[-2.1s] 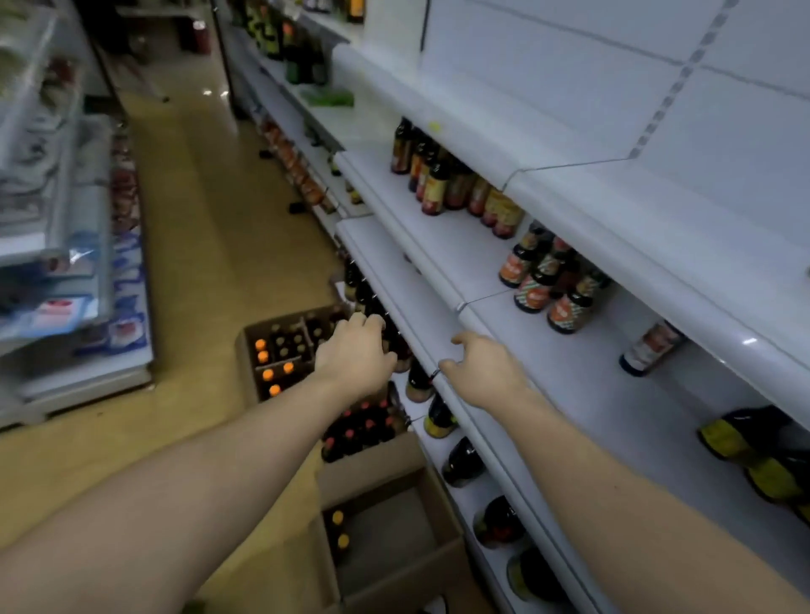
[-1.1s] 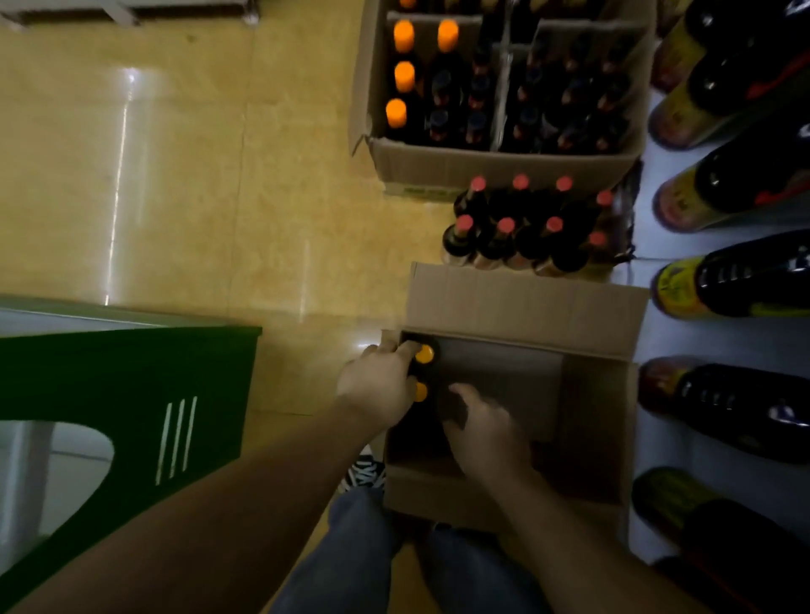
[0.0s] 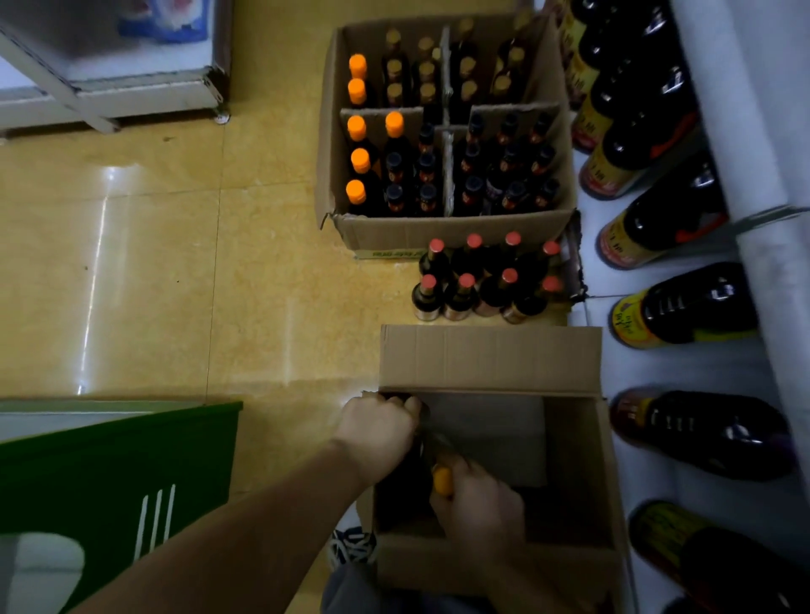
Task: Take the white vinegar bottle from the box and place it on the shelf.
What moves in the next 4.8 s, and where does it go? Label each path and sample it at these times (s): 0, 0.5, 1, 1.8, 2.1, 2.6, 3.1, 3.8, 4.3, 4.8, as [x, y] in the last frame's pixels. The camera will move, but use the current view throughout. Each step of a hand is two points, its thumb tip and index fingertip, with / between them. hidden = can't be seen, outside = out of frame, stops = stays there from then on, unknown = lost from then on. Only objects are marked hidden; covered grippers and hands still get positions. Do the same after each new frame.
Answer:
clear white vinegar bottle with orange cap: [415, 413] [447, 485] hidden hidden hidden hidden hidden hidden hidden hidden
clear white vinegar bottle with orange cap: [440, 473] outside hidden hidden hidden hidden hidden hidden hidden hidden
left hand: [409, 418]/[408, 402] [413, 494]/[439, 439] unknown
right hand: [429, 484]/[440, 459] outside unknown

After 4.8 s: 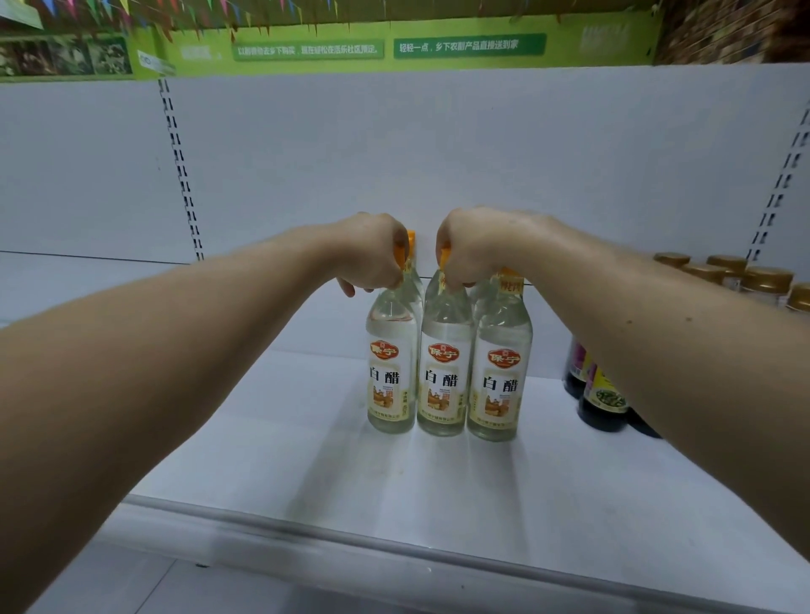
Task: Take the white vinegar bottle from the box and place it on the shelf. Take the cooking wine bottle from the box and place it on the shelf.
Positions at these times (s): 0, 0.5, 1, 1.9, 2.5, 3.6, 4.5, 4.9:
clear white vinegar bottle with orange cap: [444, 354] [444, 355] [446, 356] [428, 359] stops
left hand: [394, 275]/[402, 253] [400, 272]/[409, 249] [401, 265]/[414, 235] outside outside outside outside outside
right hand: [455, 285]/[451, 268] [452, 283]/[452, 256] [460, 264]/[454, 241] outside outside outside outside outside

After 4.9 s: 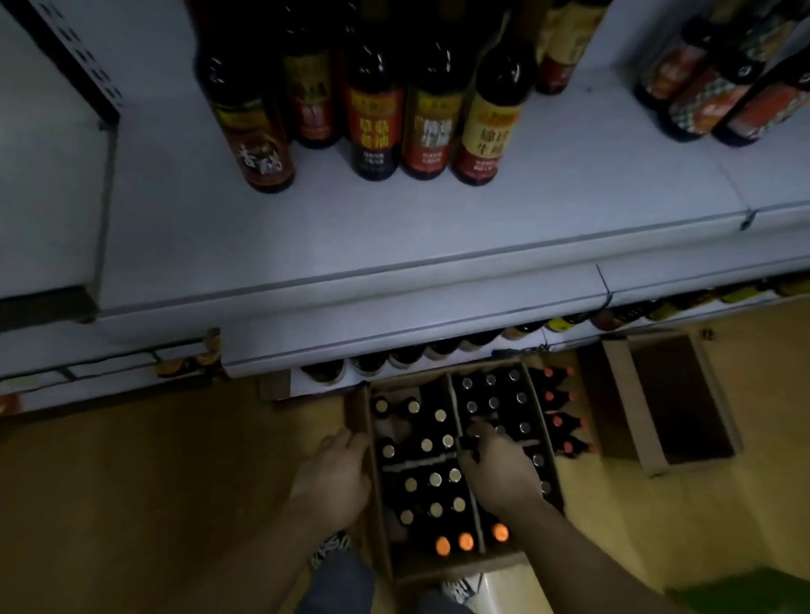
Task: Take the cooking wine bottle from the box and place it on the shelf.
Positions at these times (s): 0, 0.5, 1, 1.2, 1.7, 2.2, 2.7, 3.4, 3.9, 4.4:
yellow-labelled cooking wine bottle: [389, 449] [389, 449] [389, 449] [390, 441] [390, 441] [397, 443] [410, 438] [534, 472] hidden hidden
yellow-labelled cooking wine bottle: [427, 444] [427, 444] [427, 444] [419, 441] [415, 440] [421, 435] [449, 433] outside hidden hidden
left hand: [364, 466]/[371, 436] [393, 479]/[395, 457] [394, 458]/[400, 436] [391, 463]/[398, 445] [391, 464]/[394, 450] [400, 447]/[399, 430] [414, 446]/[412, 427] outside/[718, 386] unknown
right hand: [463, 454]/[468, 428] [450, 464]/[456, 442] [428, 456]/[423, 440] [426, 452]/[421, 435] [423, 441]/[422, 429] [426, 437]/[425, 419] [451, 444]/[444, 411] unknown

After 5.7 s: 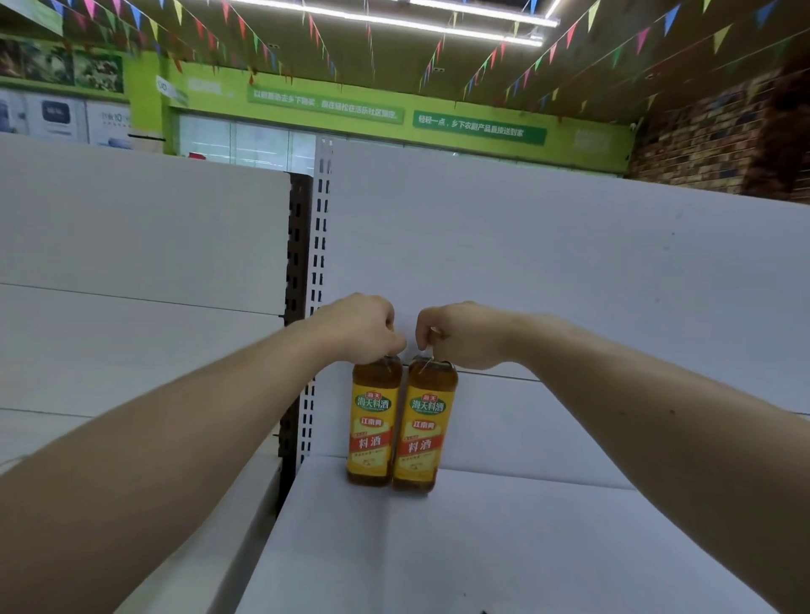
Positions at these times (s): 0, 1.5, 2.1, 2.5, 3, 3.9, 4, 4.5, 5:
yellow-labelled cooking wine bottle: [373, 418] [366, 411] [345, 376] stops
left hand: [398, 337]/[385, 340] [387, 346]/[386, 310] [464, 449]/[450, 410] outside outside outside outside outside outside
right hand: [440, 341]/[421, 347] [427, 359]/[401, 320] [514, 452]/[518, 426] outside outside outside outside outside outside

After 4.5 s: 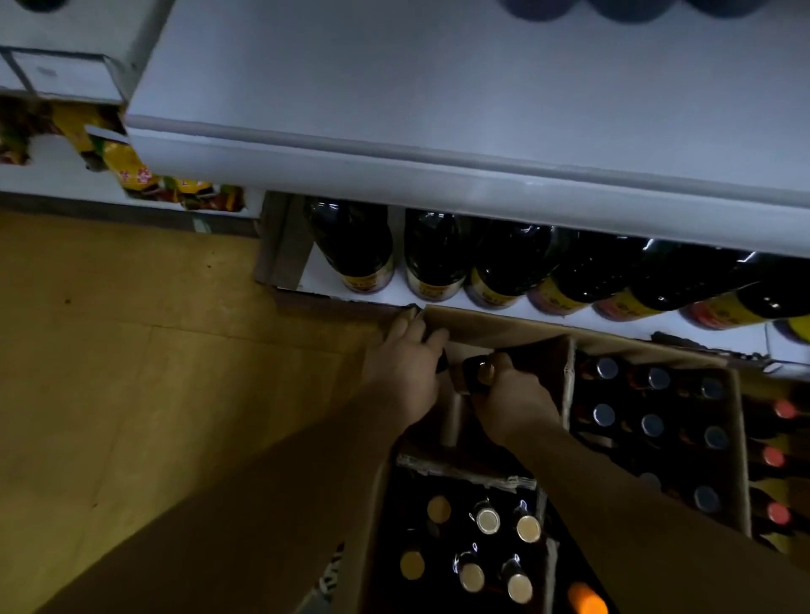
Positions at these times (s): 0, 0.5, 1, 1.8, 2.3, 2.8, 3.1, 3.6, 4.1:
right hand: [478, 379]/[490, 365] [473, 370]/[493, 350] [505, 383]/[513, 363] unknown

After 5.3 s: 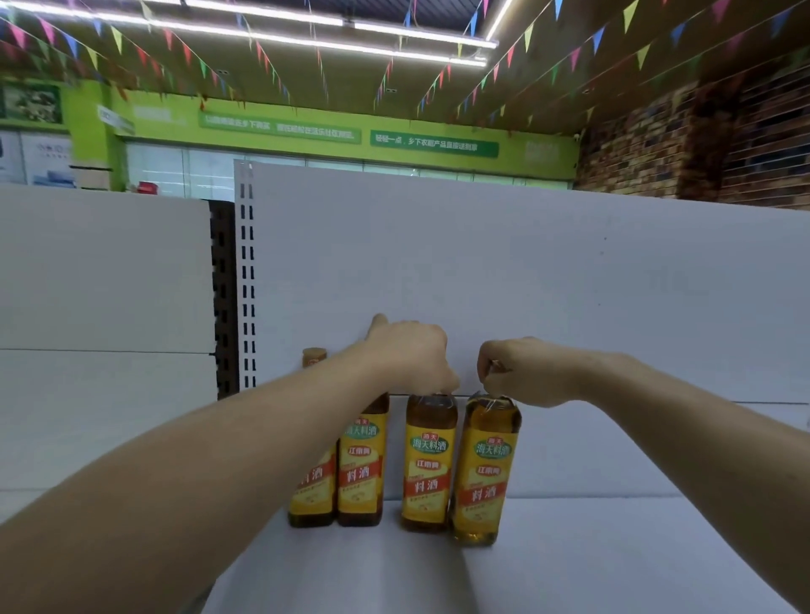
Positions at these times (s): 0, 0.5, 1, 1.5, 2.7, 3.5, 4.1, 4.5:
yellow-labelled cooking wine bottle: [429, 458] [412, 445] [406, 447] [409, 454] outside hidden hidden hidden
yellow-labelled cooking wine bottle: [485, 466] [460, 448] [454, 448] [455, 451] outside hidden hidden hidden
left hand: [452, 369]/[434, 370] [438, 359]/[421, 354] [427, 357]/[413, 351] [434, 354]/[426, 334] unknown
right hand: [492, 378]/[486, 382] [466, 367]/[454, 368] [462, 364]/[446, 359] [466, 376]/[461, 345] unknown

